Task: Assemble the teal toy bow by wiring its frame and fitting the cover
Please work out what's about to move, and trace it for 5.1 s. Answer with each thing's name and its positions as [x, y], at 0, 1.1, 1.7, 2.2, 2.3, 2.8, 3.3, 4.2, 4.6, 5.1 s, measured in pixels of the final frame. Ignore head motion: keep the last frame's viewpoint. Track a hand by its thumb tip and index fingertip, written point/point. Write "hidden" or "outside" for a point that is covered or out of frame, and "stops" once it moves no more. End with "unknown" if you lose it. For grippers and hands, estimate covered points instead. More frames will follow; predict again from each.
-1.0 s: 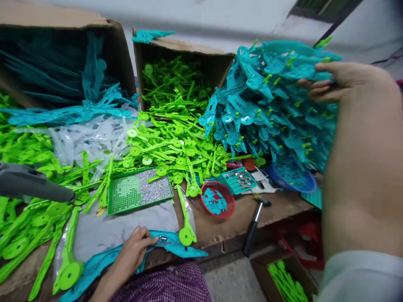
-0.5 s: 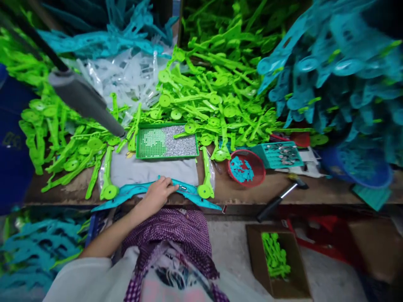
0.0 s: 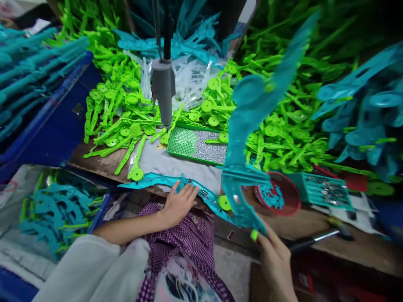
teal toy bow cover: [236, 168] [185, 188] [183, 185] [183, 184] [183, 184] [183, 184] [183, 183] [181, 187] [182, 185] [183, 183]
left hand: [194, 199]/[198, 187] [197, 206]/[197, 193] [190, 204]/[198, 191] [189, 204]/[197, 191] [190, 204]/[197, 191] [189, 205]/[198, 191] [189, 205]/[198, 191] [162, 201]/[169, 191] [169, 185]/[173, 176] [169, 184]/[173, 175]
right hand: [254, 226]/[248, 214] [242, 227]/[224, 214] [239, 229]/[223, 218] [230, 217]/[227, 197] [232, 215]/[231, 197] [229, 219]/[228, 199] [226, 215]/[226, 203] [225, 216]/[227, 204] [191, 207]/[189, 193] [188, 201]/[194, 189]

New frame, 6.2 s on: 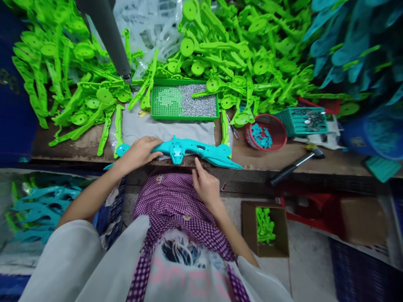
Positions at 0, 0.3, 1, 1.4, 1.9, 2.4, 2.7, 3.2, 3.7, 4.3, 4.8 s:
right hand: [194, 171]/[195, 158] [213, 168]/[212, 162] [193, 160]/[195, 153] [197, 154]/[196, 152] [194, 157]/[194, 152] [189, 162]/[187, 154] [188, 160]/[187, 152] [192, 166]/[189, 156] [191, 168]/[185, 158] [224, 169]/[230, 157] [221, 167]/[228, 154]

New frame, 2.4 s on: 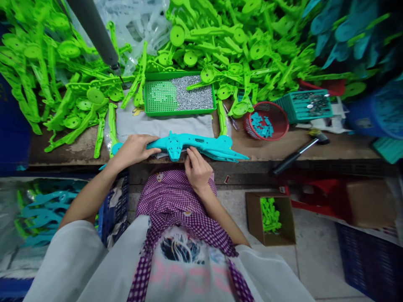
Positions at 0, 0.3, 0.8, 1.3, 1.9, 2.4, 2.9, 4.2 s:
right hand: [188, 158]/[186, 150] [187, 157]/[186, 148] [191, 162]/[188, 152] [191, 164]/[184, 154] [225, 162]/[230, 149] [221, 161]/[227, 147] [226, 155]/[223, 141] [180, 154]/[174, 140]

